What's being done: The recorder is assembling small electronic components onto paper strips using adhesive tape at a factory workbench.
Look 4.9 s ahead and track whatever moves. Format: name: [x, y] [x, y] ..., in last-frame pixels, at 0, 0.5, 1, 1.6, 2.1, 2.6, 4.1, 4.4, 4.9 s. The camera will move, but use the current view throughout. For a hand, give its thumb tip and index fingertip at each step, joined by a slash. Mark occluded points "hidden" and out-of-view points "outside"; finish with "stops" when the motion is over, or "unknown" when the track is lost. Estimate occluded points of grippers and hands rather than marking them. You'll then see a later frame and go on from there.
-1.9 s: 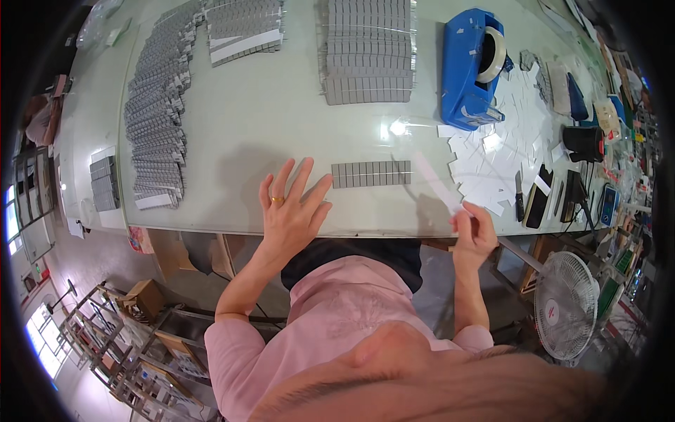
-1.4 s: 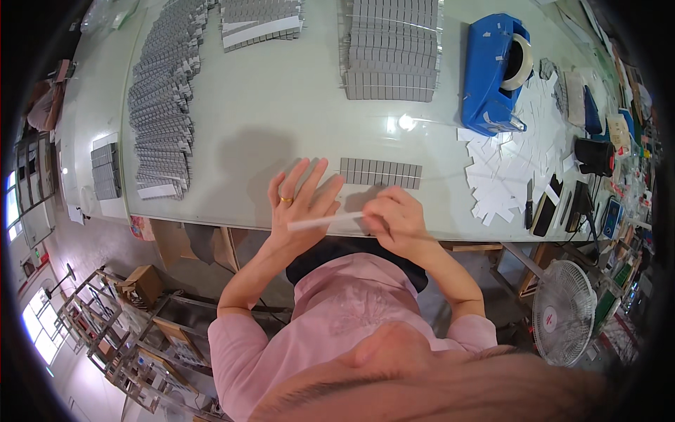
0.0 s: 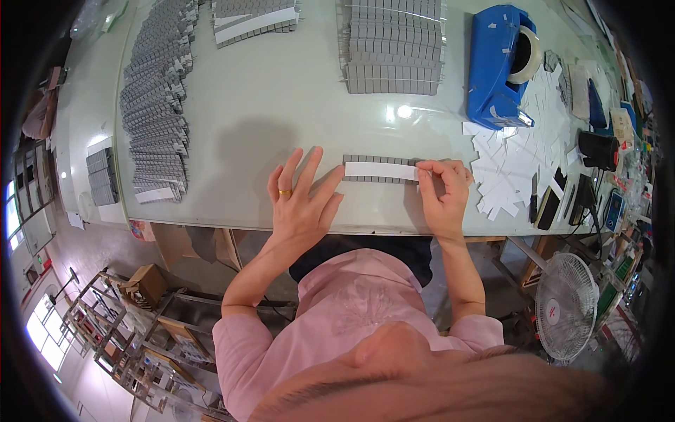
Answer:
piece of clear tape: hidden hidden hidden hidden hidden hidden [495, 146] [487, 147] [408, 193]
left hand: [334, 194]/[340, 173] [334, 194]/[339, 173] [332, 194]/[340, 172] [330, 192]/[338, 170] [330, 193]/[337, 170] [387, 211]/[401, 190] [490, 102]/[492, 108] [497, 116]/[494, 116] [373, 187]/[367, 185]
right hand: [420, 173]/[420, 168] [417, 172]/[418, 168] [417, 172]/[418, 168] [418, 174]/[421, 164] [429, 174]/[431, 164] [414, 200]/[413, 187] [493, 174]/[496, 174] [489, 173]/[492, 174] [441, 202]/[443, 197]

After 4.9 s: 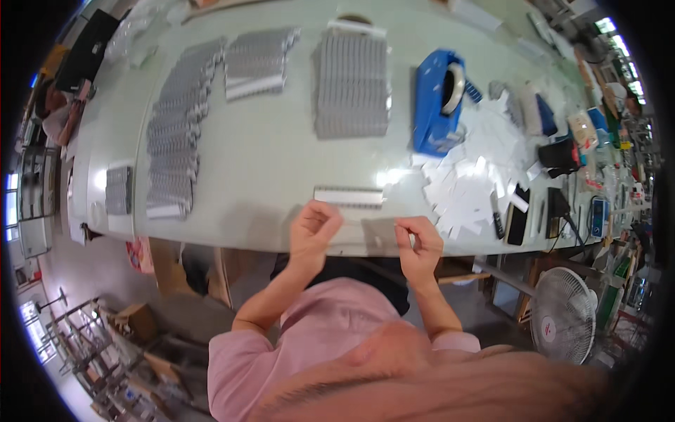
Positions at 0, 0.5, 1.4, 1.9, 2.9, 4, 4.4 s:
gray segmented component strip: [349, 197] [349, 197] [349, 197] [349, 197] [349, 197] [343, 257] [255, 114]
white paper strip: [349, 197] [349, 197] [349, 197] [349, 197] [349, 197] [344, 257] [256, 113]
piece of clear tape: [368, 219] [335, 227] [337, 216] [350, 208] [347, 207] [342, 260] [256, 114]
left hand: [339, 216]/[333, 214] [315, 237]/[314, 234] [330, 234]/[330, 231] [324, 214]/[316, 215] [316, 213]/[306, 203] [327, 265]/[334, 249] [246, 129]/[252, 116]
right hand: [398, 226]/[399, 221] [357, 231]/[358, 227] [348, 230]/[346, 228] [380, 213]/[386, 212] [363, 224]/[363, 206] [405, 234]/[411, 213] [397, 223]/[401, 199]

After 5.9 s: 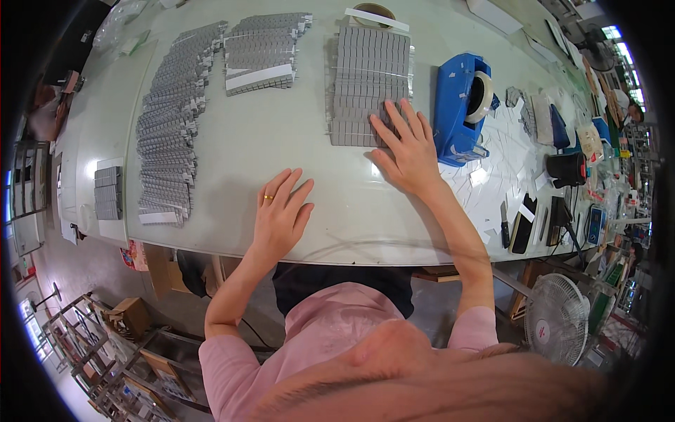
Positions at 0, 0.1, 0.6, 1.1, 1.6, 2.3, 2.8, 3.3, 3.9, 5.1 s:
gray segmented component strip: [367, 135] [367, 138] [368, 142] [366, 142] [369, 144] [387, 158] [389, 165] [389, 166] [387, 165] [367, 212]
gray segmented component strip: hidden hidden hidden hidden hidden [376, 147] [379, 151] [381, 151] [381, 151] [392, 166]
left hand: [307, 205]/[310, 184] [307, 205]/[310, 184] [305, 166]/[307, 157] [310, 153]/[312, 150] [310, 153]/[312, 149] [309, 151]/[311, 146] [323, 155]/[325, 150] [347, 149]/[346, 146] [346, 148]/[346, 145] [337, 210]/[341, 188]
right hand: [376, 151]/[374, 118] [376, 156]/[375, 124] [415, 154]/[416, 149] [408, 154]/[409, 149] [411, 160]/[410, 154] [424, 174]/[426, 172] [425, 182]/[427, 178] [422, 182]/[425, 179] [421, 183]/[423, 179] [435, 224]/[437, 221]

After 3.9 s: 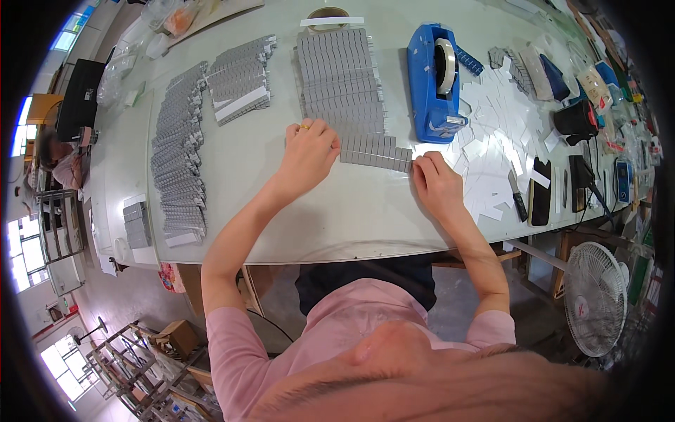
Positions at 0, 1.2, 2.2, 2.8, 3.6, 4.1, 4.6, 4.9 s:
gray segmented component strip: [376, 157] [359, 206] stops
white paper strip: hidden [444, 185] [432, 221] [500, 214] [331, 271] [331, 269] [353, 248] [364, 212]
gray segmented component strip: [364, 145] [376, 157] stops
left hand: [334, 149]/[333, 147] [335, 209]/[334, 187] [331, 240]/[326, 212] [336, 245]/[333, 223] [335, 241]/[333, 224] [335, 241]/[332, 224] [329, 237]/[329, 217] [326, 236]/[326, 218]
right hand: [416, 168]/[417, 163] [438, 207]/[439, 204] [420, 257]/[429, 240] [495, 227]/[496, 220] [358, 238]/[351, 237] [358, 238]/[351, 236] [389, 226]/[380, 222] [401, 202]/[394, 197]

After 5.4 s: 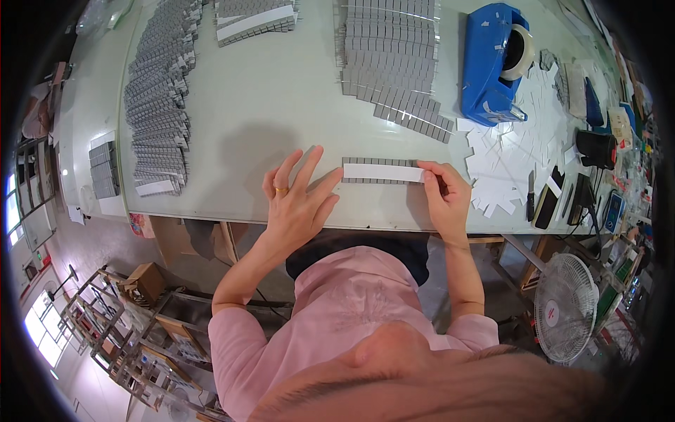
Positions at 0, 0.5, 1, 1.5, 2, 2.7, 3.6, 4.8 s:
piece of clear tape: hidden hidden hidden hidden hidden [517, 91] [492, 151] [359, 188]
left hand: [331, 195]/[337, 176] [330, 194]/[338, 174] [326, 193]/[336, 173] [340, 205]/[351, 185] [386, 207]/[399, 187] [402, 203]/[418, 184] [490, 123]/[487, 120] [345, 204]/[342, 204]
right hand: [427, 172]/[420, 164] [426, 174]/[419, 164] [424, 173]/[422, 163] [419, 191]/[420, 181] [409, 198]/[411, 186] [509, 112]/[518, 105] [488, 176]/[490, 174] [377, 205]/[379, 202]

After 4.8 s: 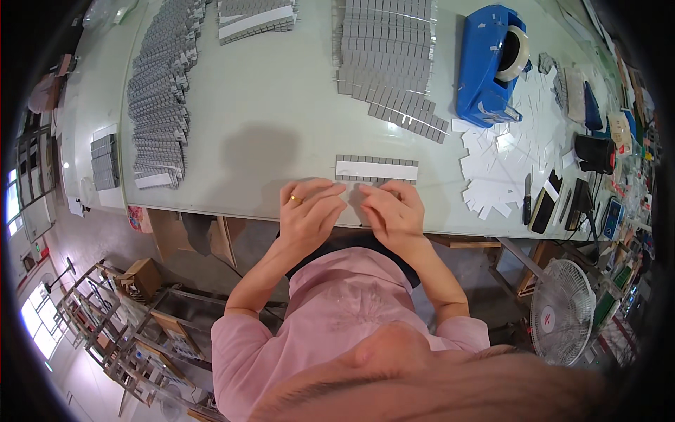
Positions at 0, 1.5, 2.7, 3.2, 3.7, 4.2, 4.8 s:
piece of clear tape: [353, 187] [374, 180] [369, 178] [358, 180] [374, 178] [372, 173] [372, 170]
left hand: [338, 202]/[336, 202] [343, 187]/[337, 188] [340, 195]/[334, 197] [350, 201]/[344, 206] [341, 184]/[331, 188] unknown
right hand: [370, 205]/[373, 201] [402, 192]/[407, 190] [396, 197]/[403, 193] [363, 204]/[365, 200] [406, 184]/[415, 184] [405, 180]/[414, 185] [416, 183]/[422, 177]

